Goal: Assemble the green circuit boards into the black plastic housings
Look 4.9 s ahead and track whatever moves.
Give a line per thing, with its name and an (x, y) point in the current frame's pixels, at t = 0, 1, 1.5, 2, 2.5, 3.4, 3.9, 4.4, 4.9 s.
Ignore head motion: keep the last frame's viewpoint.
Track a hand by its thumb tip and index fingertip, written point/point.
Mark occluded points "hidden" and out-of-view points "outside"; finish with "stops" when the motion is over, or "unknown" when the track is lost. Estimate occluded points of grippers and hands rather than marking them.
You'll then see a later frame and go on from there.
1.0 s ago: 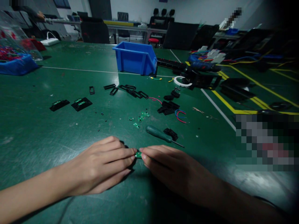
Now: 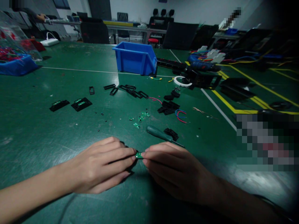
left hand: (124, 172)/(137, 163) (126, 173)/(137, 162) (129, 181)/(141, 163) (130, 187)/(139, 164) (121, 170)/(136, 158) (129, 157)/(136, 152) (129, 158)/(137, 153) (129, 159)/(135, 155) (129, 162)/(131, 157)
right hand: (152, 168)/(144, 165) (162, 180)/(144, 169) (164, 183)/(142, 172) (168, 181)/(143, 170) (167, 179)/(148, 166) (155, 159)/(149, 143) (155, 161)/(151, 146) (155, 160)/(150, 147) (157, 169)/(149, 162)

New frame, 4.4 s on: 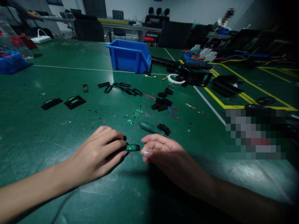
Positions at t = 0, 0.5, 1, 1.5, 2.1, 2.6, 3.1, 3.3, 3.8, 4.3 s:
left hand: (123, 153)/(128, 149) (122, 156)/(124, 151) (120, 162)/(129, 155) (120, 163)/(131, 154) (120, 162)/(130, 156) (119, 164)/(129, 157) (119, 165)/(131, 157) (119, 165)/(130, 156) (118, 159)/(128, 156) (120, 159)/(129, 146)
right hand: (145, 152)/(142, 141) (148, 160)/(140, 154) (144, 166)/(133, 152) (142, 165)/(133, 152) (141, 163)/(132, 152) (142, 164)/(133, 151) (143, 163)/(132, 150) (143, 162)/(132, 149) (142, 163)/(133, 149) (143, 162)/(135, 149)

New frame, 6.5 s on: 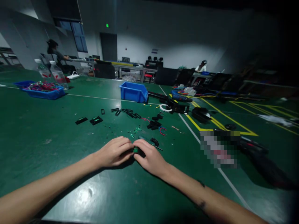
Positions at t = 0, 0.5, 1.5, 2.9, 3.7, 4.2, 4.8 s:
green circuit board in black housing: (136, 150) (130, 138) (135, 136) (131, 136) (132, 139) (131, 139) (131, 146)
black plastic housing cover: (103, 111) (103, 111) hidden (123, 132) (129, 135) (129, 135) (130, 142)
left hand: (131, 154)/(135, 149) (123, 120)/(124, 121) unknown
right hand: (136, 154)/(131, 147) (129, 139)/(127, 141) (132, 141)/(130, 142) (132, 146)/(130, 142) (135, 140)/(133, 136) (135, 140)/(133, 136) (134, 148)/(132, 145)

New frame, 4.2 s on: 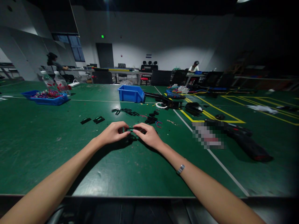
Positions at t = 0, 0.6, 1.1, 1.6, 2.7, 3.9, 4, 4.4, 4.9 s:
green circuit board in black housing: (131, 130) (131, 137) stops
black plastic housing cover: (129, 129) (131, 135) stops
left hand: (130, 133)/(129, 131) (129, 139)/(129, 137) stops
right hand: (135, 131)/(132, 128) (134, 138)/(132, 135) (135, 139)/(132, 137) (135, 139)/(132, 137) stops

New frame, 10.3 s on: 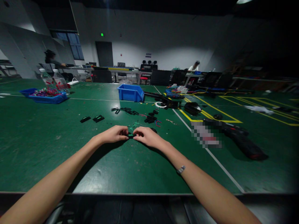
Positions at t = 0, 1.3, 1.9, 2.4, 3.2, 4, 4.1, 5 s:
left hand: (129, 139)/(127, 137) (129, 139)/(127, 137) (128, 139)/(127, 137) (129, 135)/(128, 137) (130, 134)/(125, 137) (130, 131)/(125, 137) (130, 130)/(125, 137) (130, 128)/(125, 136)

